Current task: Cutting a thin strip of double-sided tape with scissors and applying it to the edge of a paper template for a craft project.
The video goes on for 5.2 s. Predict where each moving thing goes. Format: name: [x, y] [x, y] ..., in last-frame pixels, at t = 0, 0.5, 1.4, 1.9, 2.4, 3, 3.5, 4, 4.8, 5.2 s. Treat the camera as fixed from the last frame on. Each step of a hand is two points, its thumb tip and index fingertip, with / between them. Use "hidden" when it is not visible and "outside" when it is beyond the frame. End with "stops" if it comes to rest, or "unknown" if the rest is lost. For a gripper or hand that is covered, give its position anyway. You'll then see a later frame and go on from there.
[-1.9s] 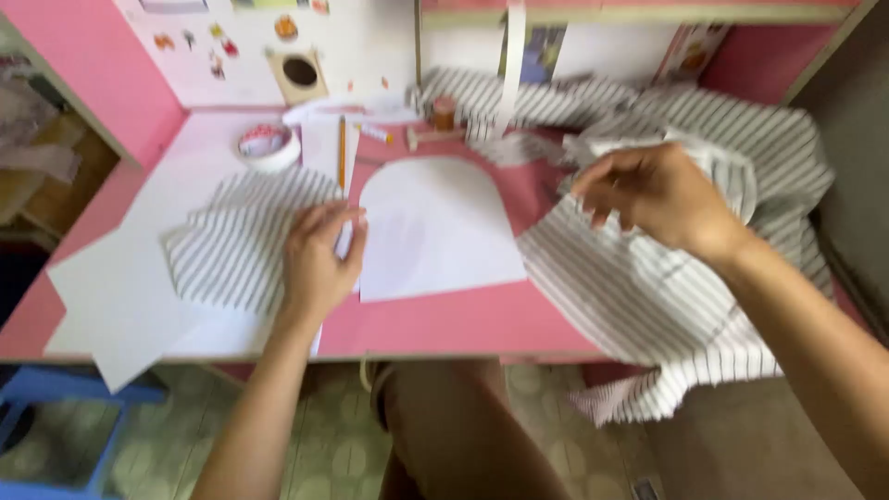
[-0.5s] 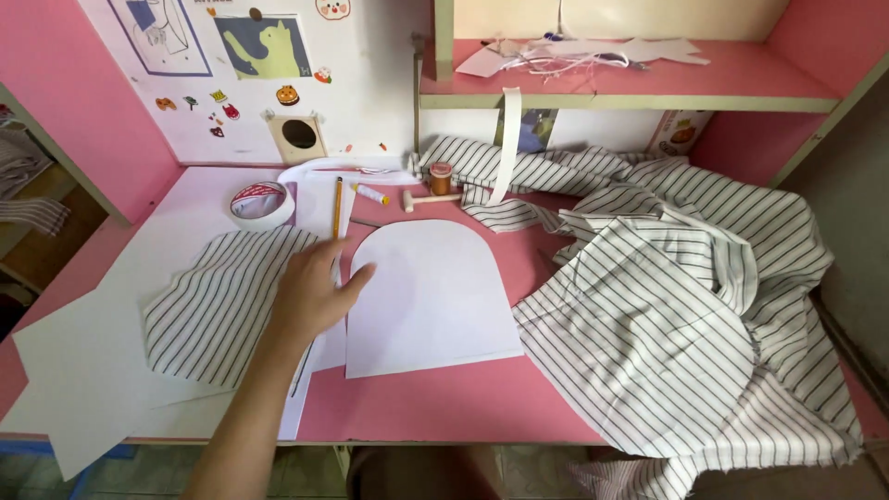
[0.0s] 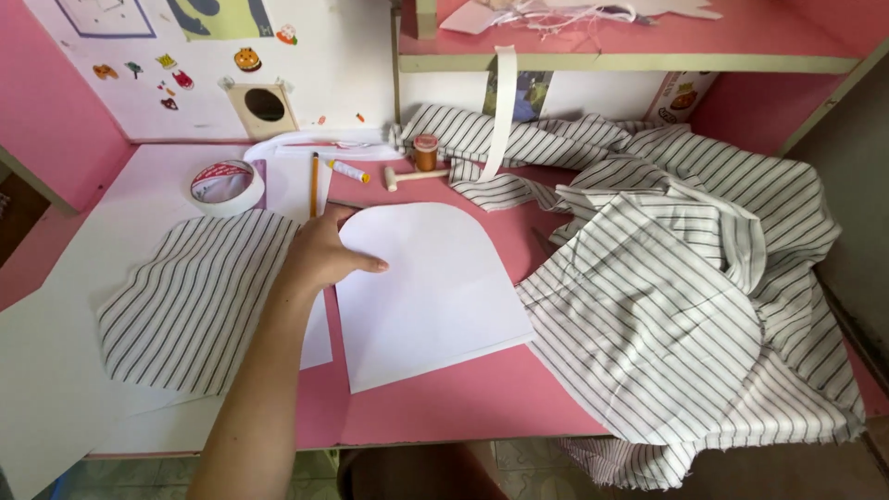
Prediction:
white arch-shaped paper template: [428, 294] [423, 272] [436, 323] stops
orange-handled scissors: hidden hidden hidden hidden [562, 165] [551, 189] [540, 206] [540, 209] [585, 200] [559, 306]
wider white tape strip: [504, 114] [504, 114] [504, 114] [504, 114] [504, 114] [504, 114] [504, 114] [502, 118] [503, 145] [517, 153]
left hand: [384, 268]/[355, 216] [361, 223]/[354, 195] [358, 209]/[355, 203] [356, 215]/[359, 207] [373, 202]/[376, 181] [472, 188]/[473, 176] [484, 202]/[485, 193] [486, 191]/[478, 184] [505, 230]/[504, 216] [524, 238]/[506, 192]

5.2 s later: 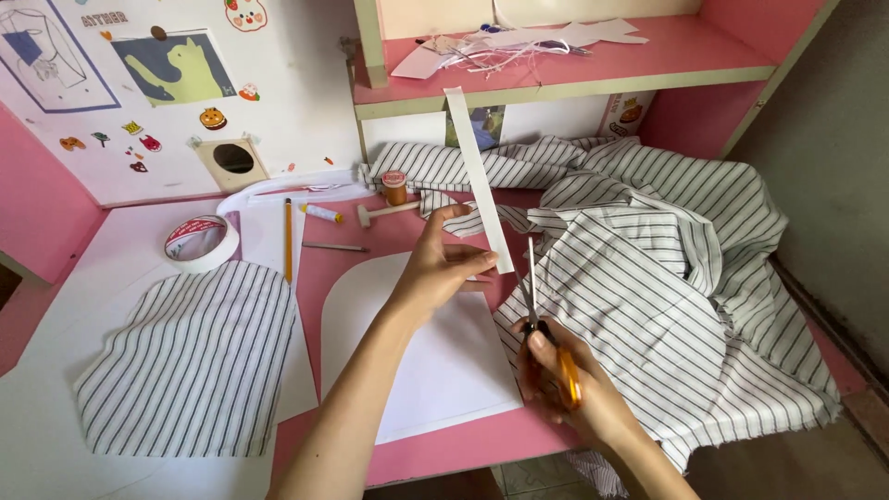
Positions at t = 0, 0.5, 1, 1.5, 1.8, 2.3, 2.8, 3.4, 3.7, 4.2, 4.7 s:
orange-handled scissors: [535, 321] [515, 318] [512, 318] [511, 318] [508, 320] [506, 320] [506, 320] [562, 371] [526, 319] [520, 320] [530, 328]
left hand: [495, 260]/[474, 217] [491, 260]/[467, 228] [490, 260]/[462, 224] [489, 261]/[461, 225] [488, 263]/[459, 224] [486, 262]/[458, 227] [486, 263]/[456, 228] stops
right hand: [535, 330]/[516, 339] [502, 337]/[494, 326] [497, 342]/[487, 318] [495, 345]/[487, 317] [492, 347]/[487, 320] [486, 347]/[486, 329] [486, 350]/[489, 327] [547, 393]/[524, 383] [511, 341]/[507, 354] [505, 334]/[516, 351] [511, 340]/[530, 362]

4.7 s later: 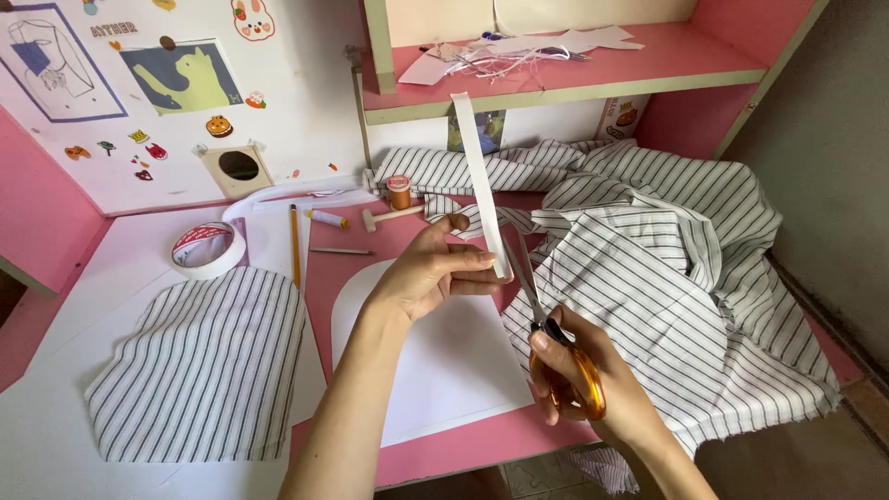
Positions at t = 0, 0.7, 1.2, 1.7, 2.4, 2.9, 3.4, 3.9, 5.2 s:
orange-handled scissors: [543, 322] [514, 298] [500, 282] [497, 280] [511, 296] [508, 265] [498, 239] [490, 235] [490, 234]
right hand: [526, 334]/[544, 355] [493, 311]/[516, 334] [476, 291]/[490, 308] [471, 294]/[489, 308] [499, 296]/[502, 326] [479, 268]/[503, 299] [471, 247]/[482, 265] [462, 237]/[475, 257] [467, 241]/[484, 259]

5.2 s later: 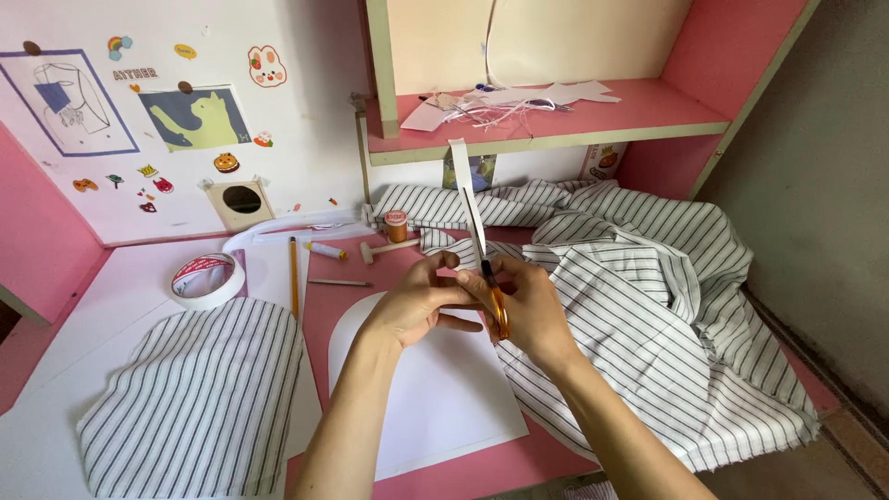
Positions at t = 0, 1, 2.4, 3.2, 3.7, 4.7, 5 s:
orange-handled scissors: [486, 269] [485, 246] [474, 226] [476, 233] [477, 223] [476, 220] [487, 242]
right hand: [465, 276]/[481, 293] [462, 244]/[476, 274] [448, 222]/[463, 259] [444, 234]/[465, 255] [455, 222]/[469, 257] [446, 219]/[470, 248] [465, 244]/[484, 277]

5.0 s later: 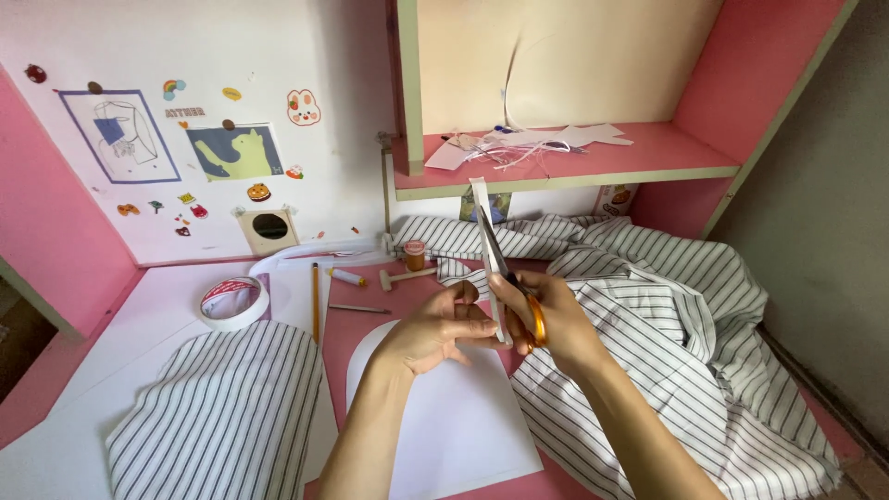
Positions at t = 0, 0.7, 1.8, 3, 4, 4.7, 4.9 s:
orange-handled scissors: [507, 275] [609, 302] [541, 241] [587, 198] [544, 173] [537, 164] [537, 158]
wider white tape strip: [489, 253] [507, 222] stops
thin white tape strip: hidden [485, 255] [542, 206] [524, 102] [481, 93] [471, 80] [475, 89]
left hand: [501, 328]/[472, 305] [487, 329]/[462, 309] [551, 260]/[540, 239] [524, 48]/[489, 28] [480, 9]/[472, 15] outside/[437, 3] outside/[442, 1]
right hand: [486, 276]/[503, 308] [585, 308]/[588, 337] [524, 214]/[504, 248] [532, 209]/[539, 206] [501, 195]/[525, 163] stops

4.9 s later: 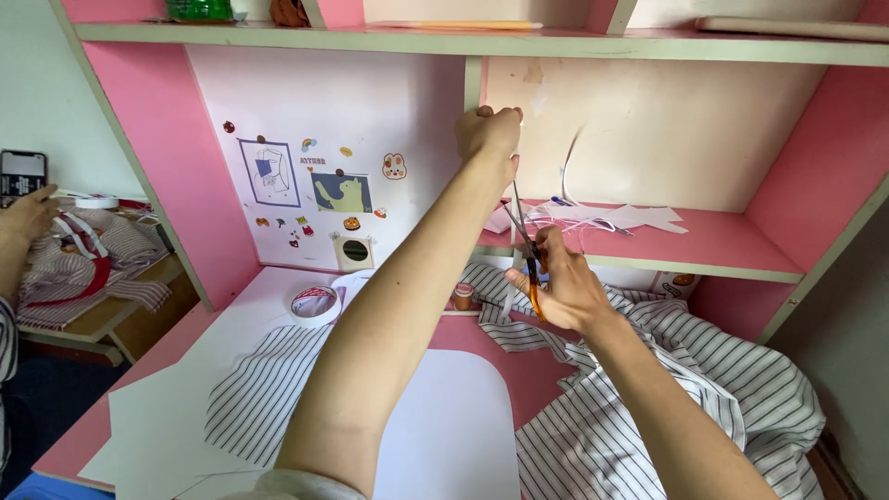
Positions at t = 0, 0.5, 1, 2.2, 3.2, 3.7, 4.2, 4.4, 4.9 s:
orange-handled scissors: [531, 254] [525, 255] [520, 266] [524, 378] stops
thin white tape strip: [515, 181] [482, 167] [383, 238] [493, 303] [484, 371] [472, 389] [486, 397] [481, 408] [446, 416]
left hand: [517, 113]/[497, 115] [500, 78]/[500, 71] [391, 140]/[370, 154] [499, 235]/[482, 236] [445, 336]/[437, 339] [425, 418]/[411, 416] [441, 456]/[431, 443] [429, 451]/[429, 441] [381, 467]/[381, 468]
right hand: [508, 273]/[536, 248] [500, 268]/[530, 246] [500, 276]/[512, 220] [495, 344]/[466, 360] [542, 403]/[537, 389] [523, 336]/[514, 333] [528, 346]/[539, 338] [535, 355]/[549, 350] [499, 382]/[500, 374]

